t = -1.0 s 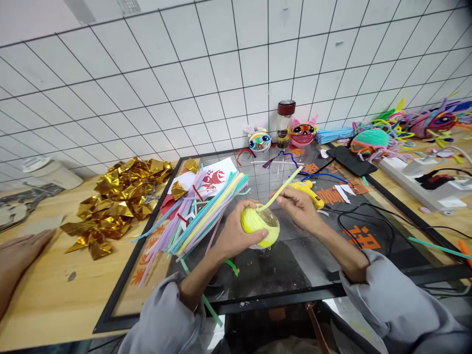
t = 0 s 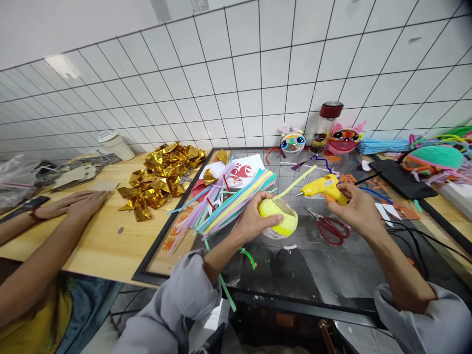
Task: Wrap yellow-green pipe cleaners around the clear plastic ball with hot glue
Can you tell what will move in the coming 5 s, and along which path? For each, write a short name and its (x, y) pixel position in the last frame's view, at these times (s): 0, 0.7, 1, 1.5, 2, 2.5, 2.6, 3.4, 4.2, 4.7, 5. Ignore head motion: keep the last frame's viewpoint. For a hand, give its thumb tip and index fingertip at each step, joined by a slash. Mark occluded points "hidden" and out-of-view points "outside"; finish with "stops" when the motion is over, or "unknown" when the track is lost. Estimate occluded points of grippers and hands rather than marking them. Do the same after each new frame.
yellow hot glue gun: (324, 188) (312, 192) (311, 193) (313, 193) (315, 193) (315, 193) (315, 193) (317, 193) (320, 195) (318, 195) (316, 196)
right hand: (324, 199)/(331, 190) (311, 204)/(321, 196) (312, 204)/(321, 197) (315, 204)/(322, 199) (317, 204)/(325, 199) (316, 205)/(325, 199) (316, 205)/(325, 199) (320, 205)/(328, 200) (321, 206)/(331, 202) (322, 206)/(331, 204) (320, 206)/(326, 207)

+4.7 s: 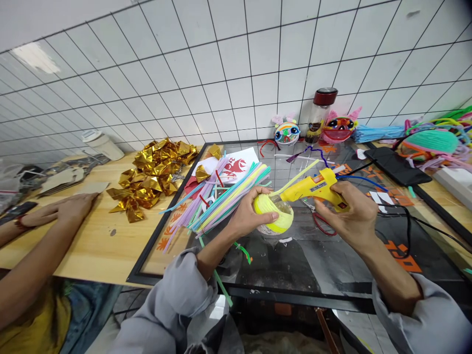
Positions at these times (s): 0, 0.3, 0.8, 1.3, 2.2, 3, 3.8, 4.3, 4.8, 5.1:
yellow hot glue gun: (313, 187) (310, 188) (310, 187) (310, 188) (314, 188) (314, 189) (326, 186) (315, 191) hidden hidden
yellow-green pipe cleaner: (296, 178) (294, 175) (291, 175) (294, 174) (297, 180) (298, 182) (298, 181) (303, 187) (309, 186) (309, 190)
right hand: (316, 198)/(325, 195) (315, 198)/(321, 198) (315, 198)/(319, 196) (317, 198)/(322, 197) (321, 200)/(327, 199) (321, 200)/(328, 199) (327, 193)/(336, 192) (312, 196)/(320, 190) (294, 189)/(298, 193) (289, 198)/(293, 201)

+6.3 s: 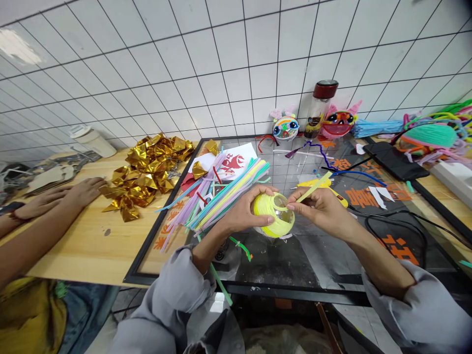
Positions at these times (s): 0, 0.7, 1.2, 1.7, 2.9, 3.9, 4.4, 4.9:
right hand: (284, 206)/(288, 211) (286, 206)/(287, 211) (284, 206)/(287, 211) (284, 206)/(287, 211) (284, 206)/(286, 211) (284, 210)/(284, 215) (283, 212)/(283, 216) (280, 214)/(280, 219)

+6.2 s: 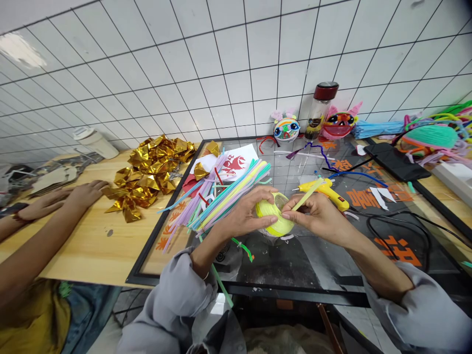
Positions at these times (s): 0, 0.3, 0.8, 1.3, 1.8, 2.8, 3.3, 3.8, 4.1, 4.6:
yellow-green pipe cleaner: (302, 200) (303, 199) (303, 199) (302, 199) (302, 200) (308, 209) stops
left hand: (277, 221)/(273, 206) (276, 221)/(272, 207) (277, 221)/(273, 208) (276, 221)/(273, 209) (274, 220)/(272, 209) (277, 213)/(271, 210) stops

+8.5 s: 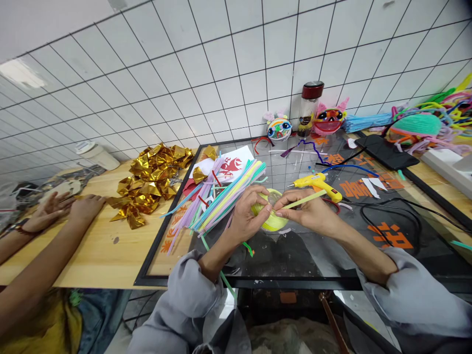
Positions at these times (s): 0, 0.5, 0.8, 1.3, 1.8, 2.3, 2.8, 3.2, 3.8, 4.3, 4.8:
yellow-green pipe cleaner: (301, 201) (301, 201) (302, 206) (297, 202) (296, 199) (296, 193) (293, 195) (291, 195) (294, 201) (299, 203) (299, 204)
left hand: (269, 206)/(266, 208) (269, 206)/(266, 209) (269, 206)/(267, 208) (263, 202)/(260, 204) (265, 203)/(260, 205) (270, 216)/(261, 205) (275, 226)/(261, 205) stops
right hand: (273, 213)/(274, 216) (274, 213)/(275, 215) (275, 216)/(275, 215) (277, 213)/(277, 209) (277, 208)/(276, 207) (275, 205)/(276, 210) (273, 207)/(275, 212) (268, 208)/(274, 216) (267, 210)/(270, 216) (275, 200)/(267, 196) (272, 200)/(265, 199)

